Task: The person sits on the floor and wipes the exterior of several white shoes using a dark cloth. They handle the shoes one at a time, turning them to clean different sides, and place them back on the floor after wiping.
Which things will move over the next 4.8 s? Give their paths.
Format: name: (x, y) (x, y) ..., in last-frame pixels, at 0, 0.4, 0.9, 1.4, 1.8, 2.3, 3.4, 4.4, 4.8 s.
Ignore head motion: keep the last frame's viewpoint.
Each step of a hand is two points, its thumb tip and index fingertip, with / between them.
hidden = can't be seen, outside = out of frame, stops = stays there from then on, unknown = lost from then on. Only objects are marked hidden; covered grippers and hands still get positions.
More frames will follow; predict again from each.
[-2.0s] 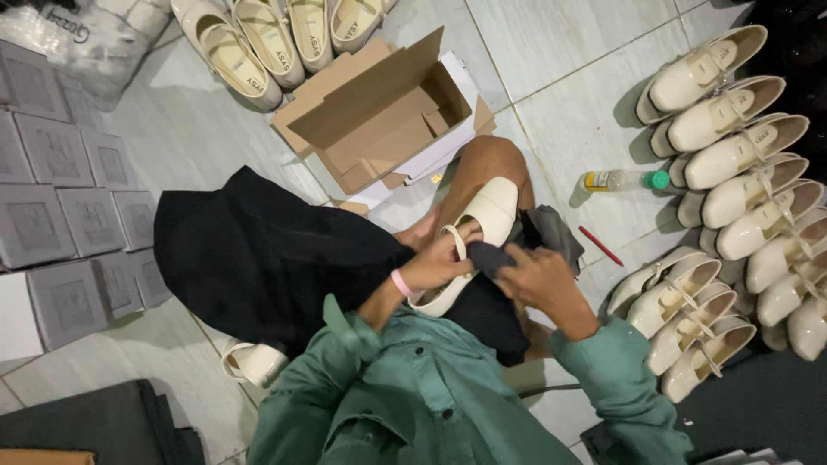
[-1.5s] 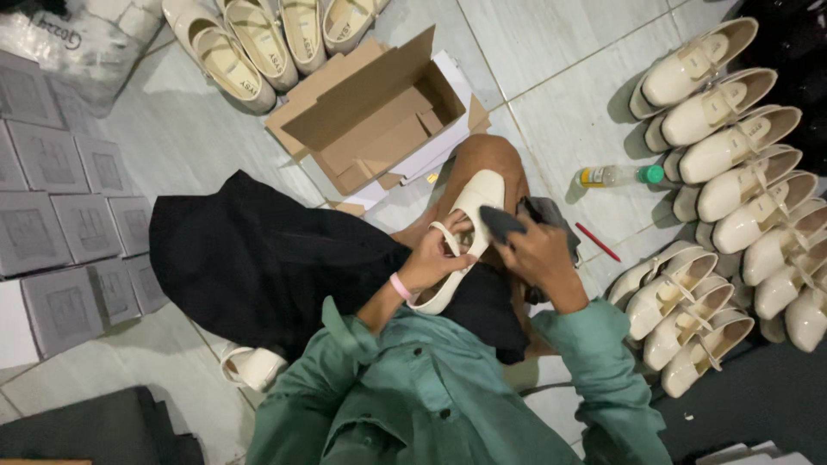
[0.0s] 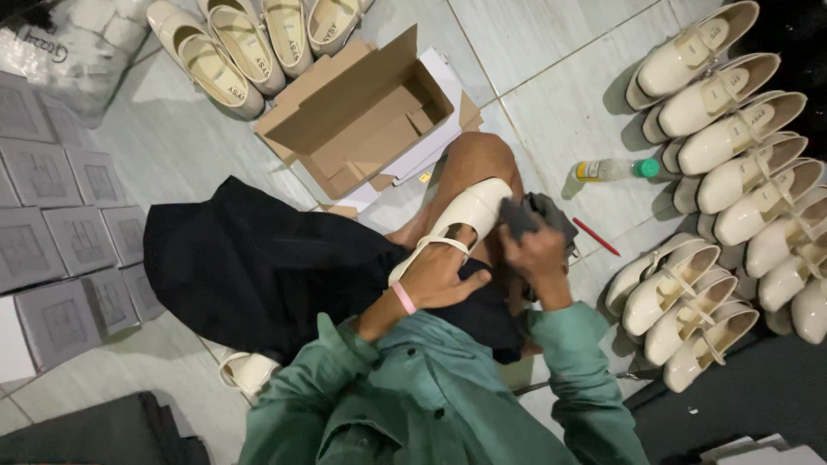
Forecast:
white strap shoe: (452, 232) (450, 233) (459, 250) (461, 258) (463, 257) (455, 227) (475, 262) (459, 251) (457, 254)
dark grey wiping cloth: (538, 221) (532, 230) (537, 230) (536, 239) (548, 228) (541, 241) (543, 264) stops
left hand: (490, 278)/(470, 223) (494, 286)/(466, 221) (494, 280)/(486, 251) (482, 283)/(483, 267) (483, 280)/(486, 259) (478, 237)/(480, 225) (498, 336)/(515, 247) (441, 294)/(472, 239) (393, 282)/(440, 215)
right hand: (496, 240)/(514, 247) (490, 230)/(503, 234) (499, 243)/(518, 253) (493, 259)/(507, 259) (509, 256)/(515, 253) (509, 253)/(512, 249) (522, 263)/(535, 254) (514, 262)/(536, 264) (505, 277)/(531, 271)

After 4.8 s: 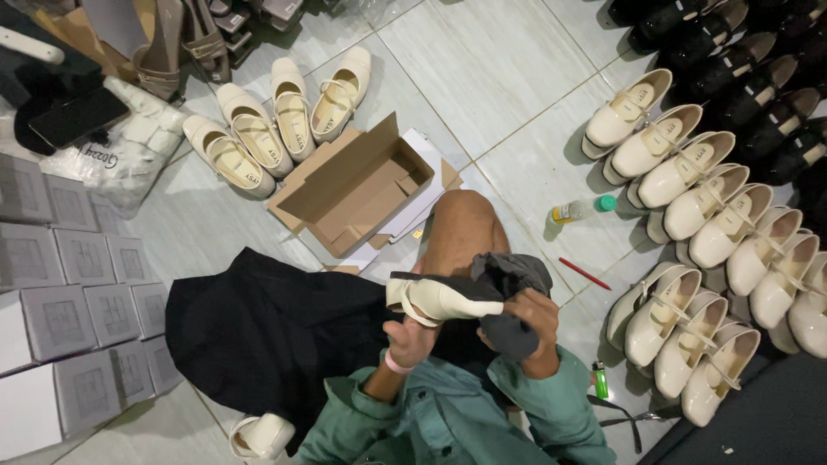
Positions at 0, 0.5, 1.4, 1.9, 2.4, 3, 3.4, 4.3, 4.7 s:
white strap shoe: (439, 298) (399, 288) (440, 304) (444, 311) (453, 305) (449, 294) (458, 277) stops
dark grey wiping cloth: (510, 297) (508, 289) (496, 310) (553, 280) (551, 266) (557, 269) (563, 275) (513, 283) (503, 274)
small clear bottle with green cap: (581, 209) (581, 209) (581, 209) (581, 209) (573, 212) (606, 231) (604, 237) (574, 228) (574, 228)
left hand: (380, 328)/(423, 265) (448, 359)/(455, 304) (426, 286)/(429, 258) (459, 326)/(448, 265) (454, 338)/(456, 275) (450, 328)/(460, 258) (435, 310)/(437, 264) (436, 311)/(448, 297) (443, 316)/(455, 304)
right hand: (480, 313)/(501, 304) (477, 326)/(497, 324) (444, 374)/(467, 364) (581, 237)/(611, 239) (583, 213)/(610, 216) (628, 241)/(629, 241) (639, 240)/(644, 253) (502, 320)/(501, 310) (507, 310)/(506, 305)

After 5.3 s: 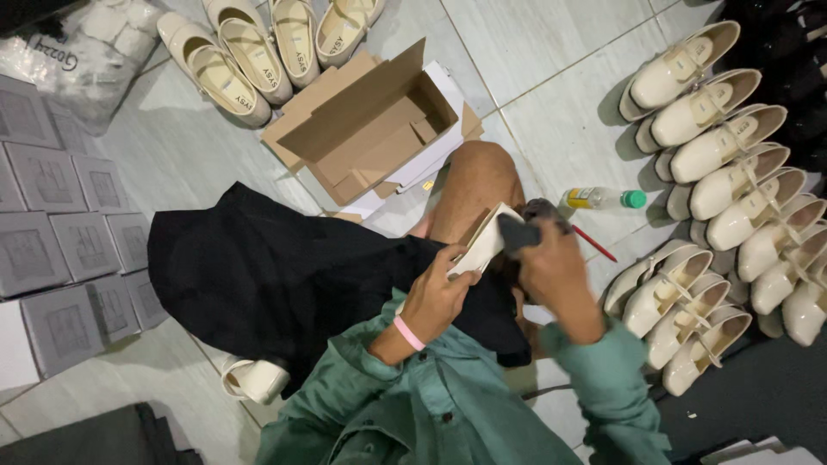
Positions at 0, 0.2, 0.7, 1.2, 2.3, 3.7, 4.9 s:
white strap shoe: (485, 244) (487, 246) (454, 271) (481, 280) (460, 218) (440, 236) (441, 242)
dark grey wiping cloth: (530, 229) (531, 238) (532, 248) (550, 228) (539, 269) (508, 272) (529, 239)
left hand: (467, 284)/(476, 275) (469, 286)/(478, 277) (482, 201)/(502, 215) (483, 222)/(526, 235) (470, 327)/(497, 254) (455, 292)/(460, 285) (442, 291)/(452, 236)
right hand: (522, 268)/(519, 262) (525, 268)/(522, 260) (507, 284)/(500, 273) (537, 247)/(544, 243) (495, 288)/(512, 284) (460, 309)/(477, 301) (485, 265)/(485, 257)

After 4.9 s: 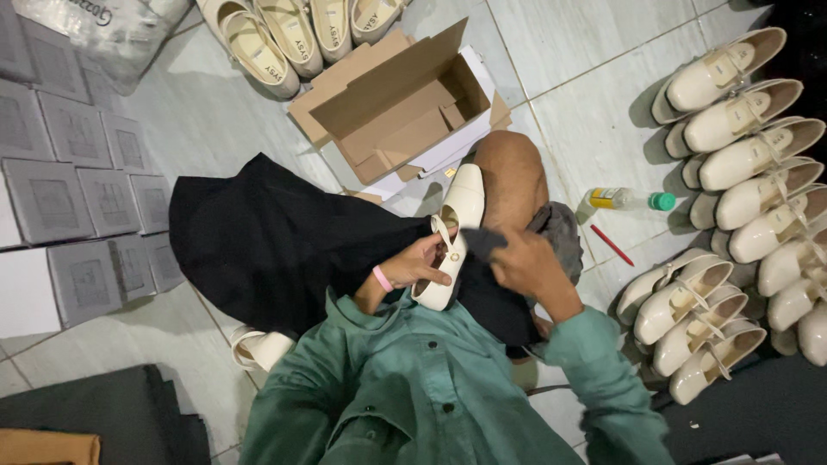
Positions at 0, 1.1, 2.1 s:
dark grey wiping cloth: (543, 240) (542, 254) (559, 253)
left hand: (449, 285)/(463, 231) (448, 287)/(464, 232) (455, 280)/(451, 218)
right hand: (495, 262)/(496, 255) (494, 287)/(492, 281) (560, 261)/(578, 238)

